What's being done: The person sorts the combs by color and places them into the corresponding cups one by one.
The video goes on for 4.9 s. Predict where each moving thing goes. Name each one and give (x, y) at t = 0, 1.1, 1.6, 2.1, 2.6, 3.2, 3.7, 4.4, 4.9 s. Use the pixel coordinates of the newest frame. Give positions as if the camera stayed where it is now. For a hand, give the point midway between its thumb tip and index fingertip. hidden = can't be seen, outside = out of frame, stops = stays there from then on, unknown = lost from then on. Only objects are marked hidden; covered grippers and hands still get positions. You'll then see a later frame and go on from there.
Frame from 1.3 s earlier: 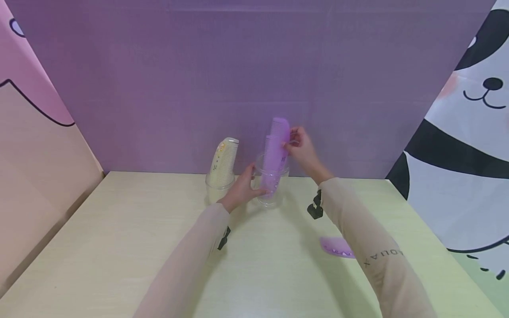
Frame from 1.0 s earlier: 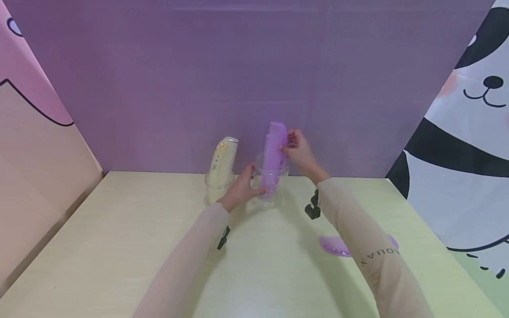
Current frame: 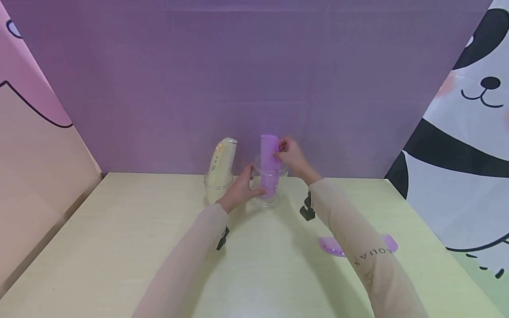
right hand: (285, 152) (285, 152) (288, 149) (289, 147) (290, 146) (291, 147) (302, 147) (337, 175) (352, 197)

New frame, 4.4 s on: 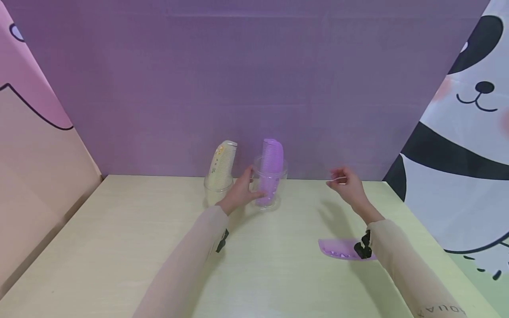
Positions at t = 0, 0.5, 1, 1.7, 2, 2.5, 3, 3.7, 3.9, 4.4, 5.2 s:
purple comb: (356, 250) (356, 250) (356, 250) (356, 250) (357, 248) (356, 248) (360, 248) (363, 244) (360, 236) (353, 206) (340, 165)
right hand: (336, 177) (350, 199) (353, 219) (353, 239) (353, 241) (353, 243) (354, 242) (352, 231) (353, 224) (351, 192) (346, 154)

